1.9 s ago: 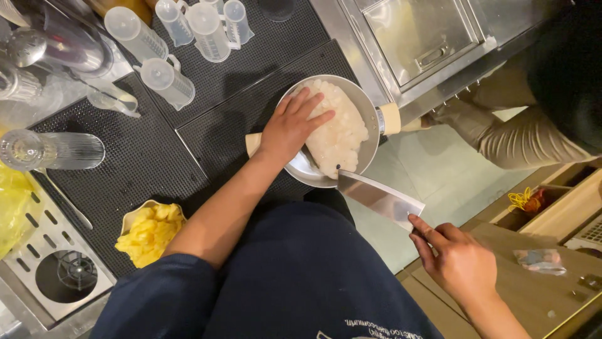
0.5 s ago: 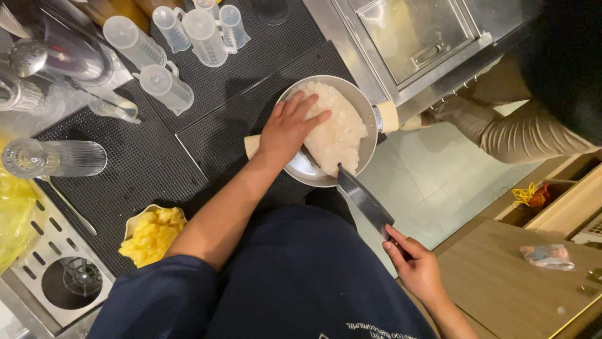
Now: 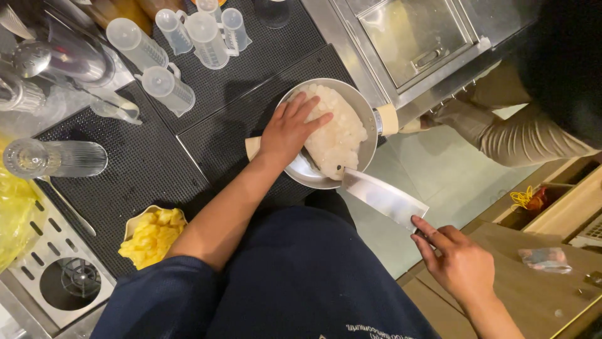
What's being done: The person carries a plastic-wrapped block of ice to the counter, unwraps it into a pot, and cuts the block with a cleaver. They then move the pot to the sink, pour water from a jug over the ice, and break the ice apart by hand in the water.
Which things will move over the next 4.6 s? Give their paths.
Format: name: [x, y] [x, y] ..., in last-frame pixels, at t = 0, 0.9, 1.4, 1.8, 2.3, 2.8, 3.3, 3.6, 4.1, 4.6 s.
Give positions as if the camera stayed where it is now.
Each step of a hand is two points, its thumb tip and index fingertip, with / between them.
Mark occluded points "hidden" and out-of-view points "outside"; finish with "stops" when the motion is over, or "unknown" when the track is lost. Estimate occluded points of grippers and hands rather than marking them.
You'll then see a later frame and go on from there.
steel cleaver: [392, 202] [388, 194] [388, 187] [389, 187] [381, 188] [414, 185] [404, 169] [401, 165] [399, 159] [400, 158]
left hand: [303, 126]/[330, 115] [302, 129]/[329, 117] [302, 128]/[329, 116] [302, 129]/[329, 116] [301, 128]/[329, 116] [333, 168]/[330, 112] [343, 160]/[340, 106] stops
right hand: [415, 237]/[414, 218] [422, 221]/[416, 202] [423, 212]/[417, 194] [423, 211]/[416, 192] [417, 213]/[411, 195] [438, 222]/[442, 204] [429, 202]/[426, 188] [425, 197]/[423, 183] [422, 189]/[422, 178] [422, 186]/[422, 175]

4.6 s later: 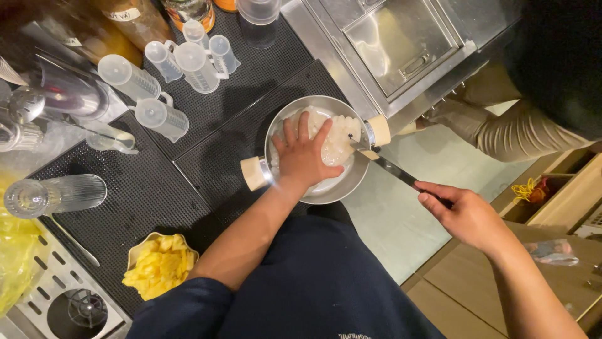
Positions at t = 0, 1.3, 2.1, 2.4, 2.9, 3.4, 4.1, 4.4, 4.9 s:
steel cleaver: [395, 170] [376, 171] [400, 160] [394, 157] [375, 174] [367, 177] [392, 184] [390, 176] [390, 168]
left hand: [339, 173]/[330, 120] [333, 176]/[326, 120] [327, 180]/[329, 123] stops
right hand: [419, 197]/[419, 185] [398, 206]/[401, 192] [436, 173]/[431, 171] [431, 175]/[429, 168] [394, 212]/[396, 195] [379, 218]/[385, 201] [413, 219]/[416, 202] [414, 209]/[416, 192] [424, 196]/[419, 183]

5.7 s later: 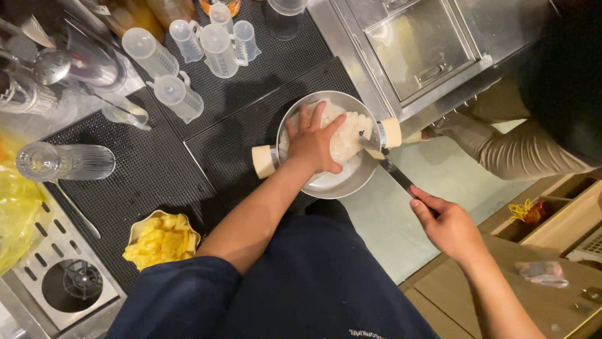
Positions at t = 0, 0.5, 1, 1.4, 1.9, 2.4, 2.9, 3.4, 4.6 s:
steel cleaver: [390, 169] [376, 164] [400, 181] [404, 175] [418, 159] [408, 153] [404, 159] [421, 167] [416, 162]
white block of ice: [330, 135] [328, 135] [332, 134] [334, 133] [335, 136] [335, 134] [339, 139] [340, 142] [341, 136]
metal pot with cream handles: [328, 145] [328, 145] [328, 145] [328, 145] [331, 146] [331, 146] [334, 143] [334, 145] [243, 156]
left hand: [336, 174]/[344, 116] [342, 171]/[339, 114] [325, 176]/[343, 118] [334, 173]/[329, 120] [322, 178]/[331, 129] [322, 181]/[328, 128] [330, 186]/[337, 129] [328, 187]/[338, 131] [337, 179]/[334, 125]
right hand: [410, 204]/[409, 190] [388, 200]/[391, 187] [421, 218]/[425, 200] [427, 208]/[429, 192] [453, 184]/[447, 168] [438, 182]/[434, 165] [431, 190]/[429, 172] [450, 196]/[447, 179] [445, 195]/[444, 179]

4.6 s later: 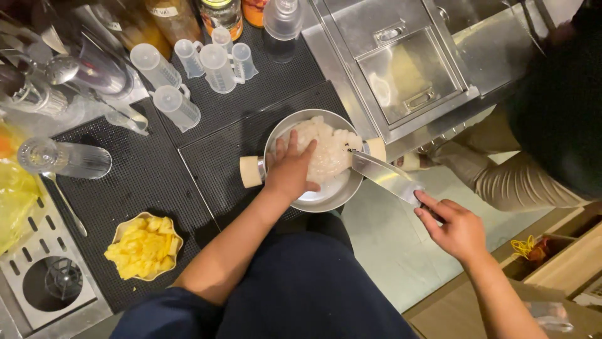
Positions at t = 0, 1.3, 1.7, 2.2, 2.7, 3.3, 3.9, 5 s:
steel cleaver: [390, 179] [329, 138] [102, 281] outside outside outside outside outside
white block of ice: [318, 150] [299, 158] stops
left hand: [315, 192]/[315, 141] [241, 213]/[236, 209] outside outside outside outside outside outside
right hand: [417, 213]/[417, 196] [374, 148]/[368, 131] [182, 282]/[147, 273] outside outside outside outside outside

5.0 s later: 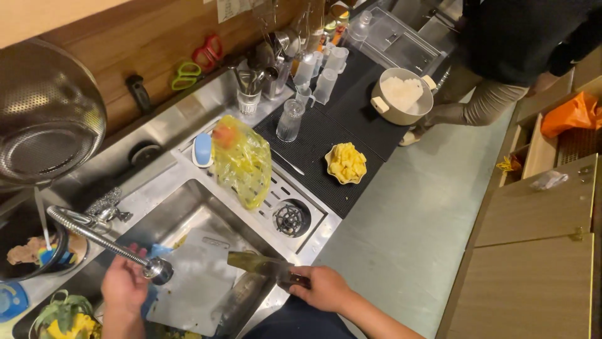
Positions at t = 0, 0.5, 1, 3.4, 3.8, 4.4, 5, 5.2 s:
steel cleaver: [263, 266] [268, 192] [198, 92] hidden hidden hidden hidden hidden
white block of ice: [402, 93] [402, 93] [402, 93] [402, 93] [420, 92] [406, 94] [415, 87] [415, 88]
left hand: [130, 251]/[136, 246] [111, 214]/[111, 208] [116, 213]/[122, 209] [438, 165]/[425, 155] [430, 112]/[415, 85] [417, 108]/[403, 82] stops
right hand: [293, 290]/[291, 272] [310, 233]/[310, 219] [214, 100]/[215, 96] unknown

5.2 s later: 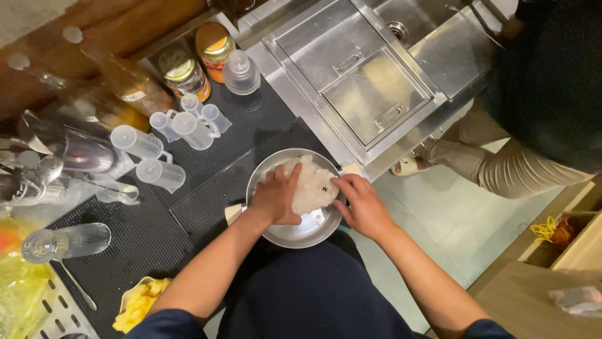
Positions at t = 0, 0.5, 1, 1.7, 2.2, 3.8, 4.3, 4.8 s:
white block of ice: [303, 187] [298, 197] [291, 198] [291, 193] [293, 193] [295, 189] [293, 193] [299, 178]
left hand: [294, 222]/[296, 164] [292, 228]/[299, 168] [285, 221]/[299, 167] [284, 211]/[302, 168] [286, 205]/[300, 169] [276, 199]/[274, 174] [275, 198]/[268, 176] unknown
right hand: [336, 206]/[333, 181] [335, 210]/[327, 188] [329, 194]/[323, 171] [326, 181]/[324, 158] [326, 177]/[324, 156] [305, 198]/[301, 182] [304, 199]/[304, 178] [306, 190]/[307, 168]

